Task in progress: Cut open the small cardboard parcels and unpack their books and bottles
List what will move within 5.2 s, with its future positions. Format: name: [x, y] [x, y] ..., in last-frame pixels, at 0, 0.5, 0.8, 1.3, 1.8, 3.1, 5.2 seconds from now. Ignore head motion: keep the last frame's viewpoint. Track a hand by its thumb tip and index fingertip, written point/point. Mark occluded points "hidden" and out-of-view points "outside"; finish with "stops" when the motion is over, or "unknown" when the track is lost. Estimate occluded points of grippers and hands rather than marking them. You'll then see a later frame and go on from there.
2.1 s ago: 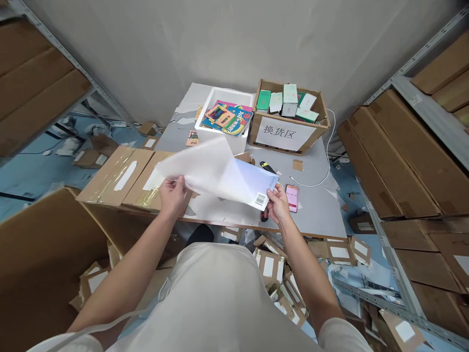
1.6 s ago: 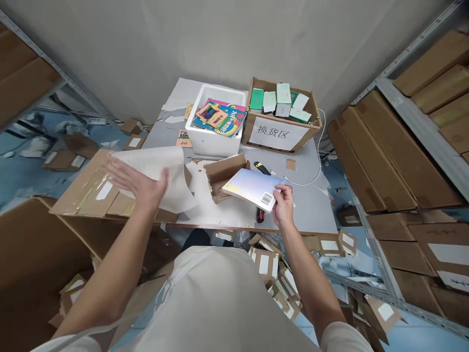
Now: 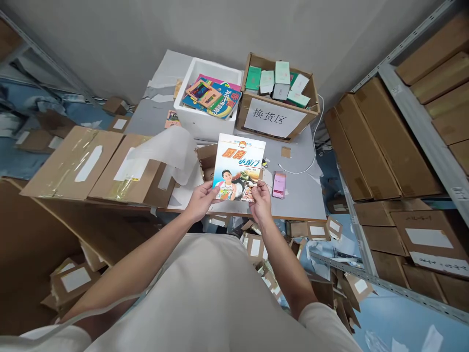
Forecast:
paperback book with orange title: [239, 168] [236, 173] [238, 176] [236, 199] [238, 192] [231, 188] [207, 89]
left hand: [222, 188]/[224, 183] [213, 186]/[228, 188] [216, 192]/[218, 189] [229, 203]/[233, 204] [217, 204]/[220, 203] [218, 199]/[220, 199] unknown
right hand: [255, 185]/[256, 183] [261, 166]/[265, 161] [260, 166]/[263, 161] [256, 171]/[252, 162] [258, 172]/[259, 173] [245, 207]/[244, 191] [254, 186]/[275, 171]

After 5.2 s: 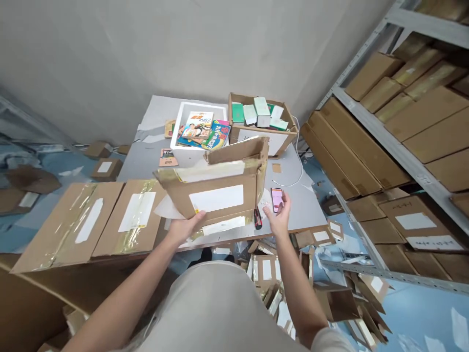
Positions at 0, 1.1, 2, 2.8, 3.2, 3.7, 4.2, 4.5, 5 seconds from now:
white foam wrapping sleeve: [167, 207] [167, 207] [226, 242] [304, 320] hidden hidden hidden hidden hidden
small taped cardboard parcel: [136, 217] [136, 217] [136, 217] [136, 217] [136, 217] [143, 218] [199, 209] [218, 204] [218, 206]
right hand: [263, 210]/[276, 191] outside [240, 251]/[243, 252] outside [293, 239]/[298, 234] [159, 189]/[163, 180] [228, 203]/[232, 200] [243, 216]/[248, 213] [245, 229]/[249, 211]

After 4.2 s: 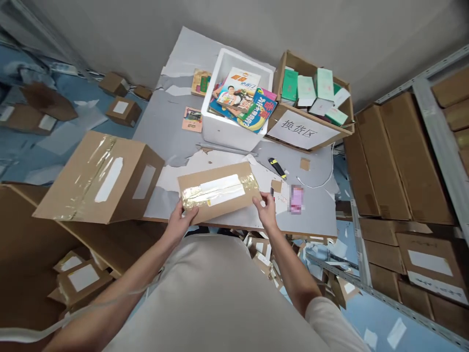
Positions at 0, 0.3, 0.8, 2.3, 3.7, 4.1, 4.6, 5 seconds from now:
small taped cardboard parcel: [219, 193] [240, 191] [238, 190] [235, 191] [234, 188] [238, 195] [236, 191] [235, 191]
left hand: [198, 207]/[192, 195] [220, 193]/[218, 180] [216, 211]/[209, 197] [210, 213]/[208, 203] [207, 211]/[203, 195] [212, 199]/[209, 197] [210, 189]/[209, 191] [209, 214]/[207, 202]
right hand: [254, 199]/[258, 196] [265, 215]/[269, 212] [260, 224]/[267, 207] [254, 216]/[257, 205] [259, 215]/[263, 199] [268, 204]/[264, 205] [268, 193]/[261, 196] [260, 218]/[264, 202]

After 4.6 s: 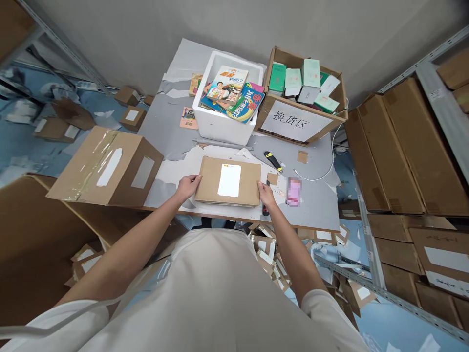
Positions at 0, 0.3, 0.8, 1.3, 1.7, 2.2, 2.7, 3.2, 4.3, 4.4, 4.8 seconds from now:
small taped cardboard parcel: [229, 182] [229, 182] [231, 181] [230, 173] stops
red and black utility knife: [265, 207] [265, 207] [265, 207] [267, 200] [268, 199] [238, 164] [225, 170] [221, 170] [275, 182] [278, 183] [286, 191]
left hand: [201, 178]/[202, 181] [201, 202]/[201, 192] [202, 183]/[201, 185] [211, 175]/[200, 170] [215, 178]/[213, 176] [215, 182]/[216, 176] [214, 184]/[217, 177] [213, 183]/[217, 177] [214, 183]/[217, 178] [214, 183]/[217, 178] [220, 185]/[217, 176]
right hand: [259, 182]/[253, 186] [252, 208]/[258, 193] [259, 187]/[257, 187] [269, 189]/[269, 188] [267, 203]/[269, 199] [247, 173]/[241, 158] [234, 171]/[215, 168] [232, 171]/[212, 166] [289, 183]/[267, 178] [292, 187]/[270, 180] [288, 196]/[286, 183]

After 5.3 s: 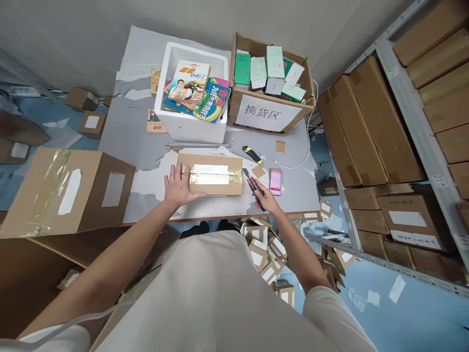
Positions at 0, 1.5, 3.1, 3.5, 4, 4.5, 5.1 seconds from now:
red and black utility knife: [255, 190] [258, 199] [239, 170] [246, 209] [241, 206] [243, 168] [246, 183]
left hand: [207, 194]/[189, 167] [208, 196]/[193, 167] [190, 196]/[183, 201] [197, 174]/[190, 164] [199, 159]/[195, 149] [182, 195]/[170, 184] unknown
right hand: [254, 191]/[256, 180] [258, 204]/[256, 189] [240, 172]/[237, 169] [246, 208]/[245, 206] [242, 204]/[243, 200] [242, 169]/[242, 168] [244, 185]/[248, 173]

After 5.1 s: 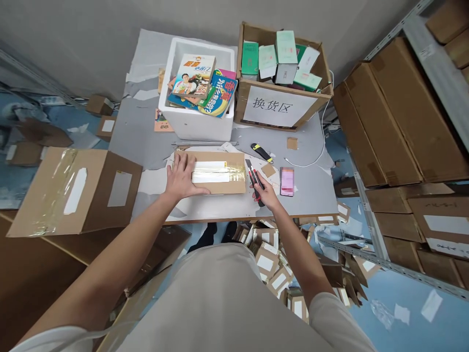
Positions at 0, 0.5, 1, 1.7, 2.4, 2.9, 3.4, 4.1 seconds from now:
red and black utility knife: [255, 182] [255, 183] [264, 183] [282, 206] [250, 187] [251, 168] [247, 191] [251, 164]
right hand: [253, 184]/[257, 170] [253, 185]/[257, 171] [259, 183]/[254, 170] [277, 207]/[274, 195] [240, 191]/[249, 189] [240, 171]/[249, 174] [239, 194]/[246, 190] [245, 170]/[251, 171]

